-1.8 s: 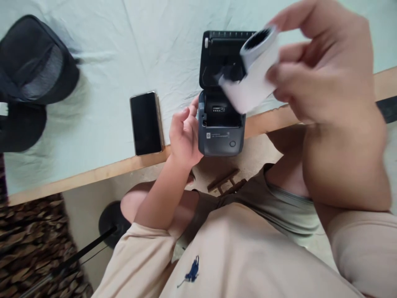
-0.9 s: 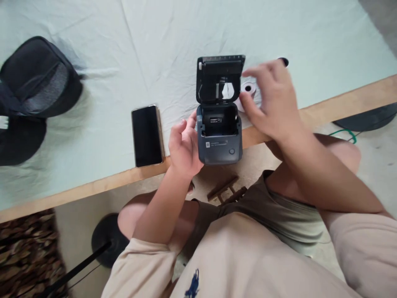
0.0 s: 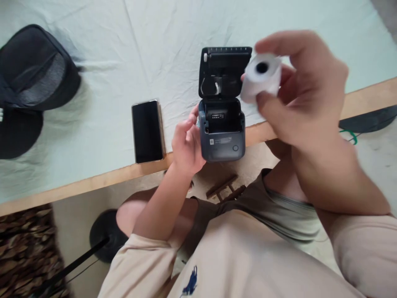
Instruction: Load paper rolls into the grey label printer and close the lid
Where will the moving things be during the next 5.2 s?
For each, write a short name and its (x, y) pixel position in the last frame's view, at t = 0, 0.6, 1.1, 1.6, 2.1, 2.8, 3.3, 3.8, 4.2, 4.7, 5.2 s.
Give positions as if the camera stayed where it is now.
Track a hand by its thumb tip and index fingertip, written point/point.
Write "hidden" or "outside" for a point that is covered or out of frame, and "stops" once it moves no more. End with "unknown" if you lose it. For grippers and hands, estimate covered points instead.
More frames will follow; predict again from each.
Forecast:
grey label printer: (222, 118) (219, 116) (220, 114) (220, 115) (217, 126) (220, 124) (226, 119) (220, 118) (222, 118) (219, 121) (216, 124)
white paper roll with narrow core: (261, 79) (218, 124) (221, 128) (223, 130) (220, 141) (223, 143) (226, 127) (265, 93) (294, 68) (295, 74) (295, 74)
left hand: (193, 112)/(207, 109) (202, 113)/(207, 110) (223, 137)/(206, 103) (223, 144)/(201, 100) (203, 123)/(203, 103) (194, 118)/(201, 106) (197, 115)/(210, 104) (206, 116)/(210, 106) (205, 113)/(212, 106) (204, 119)/(207, 111) (204, 121)/(204, 112)
right hand: (258, 98)/(249, 60) (222, 134)/(220, 125) (250, 88)/(257, 30) (255, 84)/(256, 33) (216, 124)/(212, 97) (226, 124)/(226, 95) (225, 128)/(224, 116) unknown

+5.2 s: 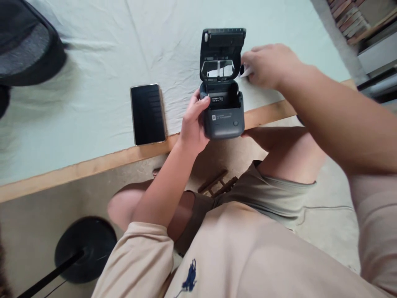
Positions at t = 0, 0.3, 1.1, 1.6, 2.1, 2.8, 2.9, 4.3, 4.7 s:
grey label printer: (222, 99) (221, 99) (224, 99) (223, 92) (226, 97) (225, 103) (224, 100) (225, 96) (228, 93)
white paper roll with wide black core: (247, 70) (280, 38) (228, 100) (225, 101) (233, 111) (230, 119) (229, 115) (266, 66) (254, 74)
left hand: (212, 94)/(211, 89) (207, 94)/(210, 88) (209, 95)/(211, 87) (223, 101)/(209, 86) (229, 104)/(211, 79) (207, 99)/(208, 85) (205, 96)/(208, 85) (208, 91)/(218, 87) (211, 91)/(219, 86)
right hand: (244, 70)/(244, 65) (267, 47)/(270, 24) (236, 99)/(226, 91) (252, 87)/(239, 87) (229, 88)/(223, 69) (241, 109)/(235, 71) (242, 94)/(243, 66) (253, 78)/(254, 66) (261, 71)/(264, 44)

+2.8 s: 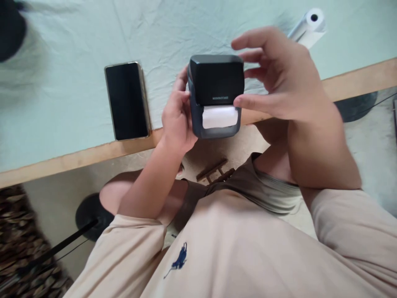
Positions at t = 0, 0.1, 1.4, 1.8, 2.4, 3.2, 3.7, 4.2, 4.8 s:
grey label printer: (216, 94) (213, 92) (215, 85) (217, 82) (218, 84) (216, 83) (218, 93) (217, 93) (218, 89)
white paper roll with wide black core: (219, 117) (217, 113) (273, 41) (256, 55) stops
white paper roll with narrow core: (307, 30) (307, 30) (307, 30) (307, 30) (270, 58) (219, 98) (224, 117) (220, 116) (222, 75)
left hand: (193, 89)/(194, 68) (188, 86)/(191, 70) (192, 78)/(206, 73) (194, 79)/(205, 72) (199, 82)/(206, 69) (215, 99)/(194, 57) (226, 114)/(173, 45) (191, 89)/(194, 61) (196, 83)/(204, 59)
right hand: (232, 107)/(227, 49) (233, 88)/(237, 42) (255, 60)/(259, 40) (268, 48)/(279, 1) unknown

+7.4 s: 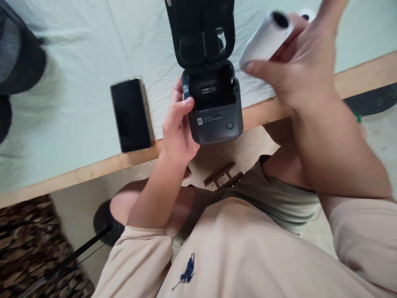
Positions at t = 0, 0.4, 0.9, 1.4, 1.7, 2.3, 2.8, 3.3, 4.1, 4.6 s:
grey label printer: (212, 91) (212, 92) (214, 94) (216, 94) (218, 102) (216, 104) (218, 97) (215, 97) (213, 100) (218, 93)
white paper roll with wide black core: (267, 41) (269, 28) (215, 92) (220, 110) (224, 126) (220, 127) (221, 104) (298, 49) (268, 54) (258, 56)
left hand: (192, 94)/(194, 75) (197, 97)/(190, 74) (199, 99)/(195, 72) (216, 117)/(194, 75) (207, 107)/(198, 76) (192, 103)/(192, 79) (198, 96)/(201, 79) (197, 92)/(197, 79) (196, 91)/(201, 87) (197, 89)/(204, 85)
right hand: (241, 71)/outside (247, 52)/outside (222, 91)/(217, 88) (253, 25)/(244, 1) (216, 106)/(211, 67) (230, 119)/(221, 68) (228, 100)/(225, 89) (278, 51)/(270, 12) unknown

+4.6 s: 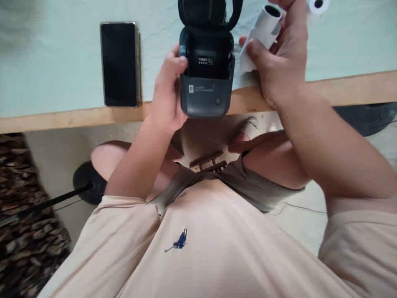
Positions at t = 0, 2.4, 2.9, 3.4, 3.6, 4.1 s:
grey label printer: (207, 63) (187, 45) (179, 43) (172, 37) (178, 42) (179, 41)
white paper roll with wide black core: (261, 37) outside stops
white paper roll with narrow core: (317, 7) (204, 16) (182, 53) (175, 55) (178, 59) (183, 66)
left hand: (186, 51)/(193, 47) (168, 43)/(170, 19) (152, 34)/(169, 31) (154, 47)/(167, 32) (172, 68)/(165, 30) (154, 69)/outside
right hand: (239, 48)/(255, 5) (187, 39)/(198, 28) (187, 52)/(189, 65) (193, 74)/(184, 65) (192, 70)/(187, 49) (185, 81)/(190, 17)

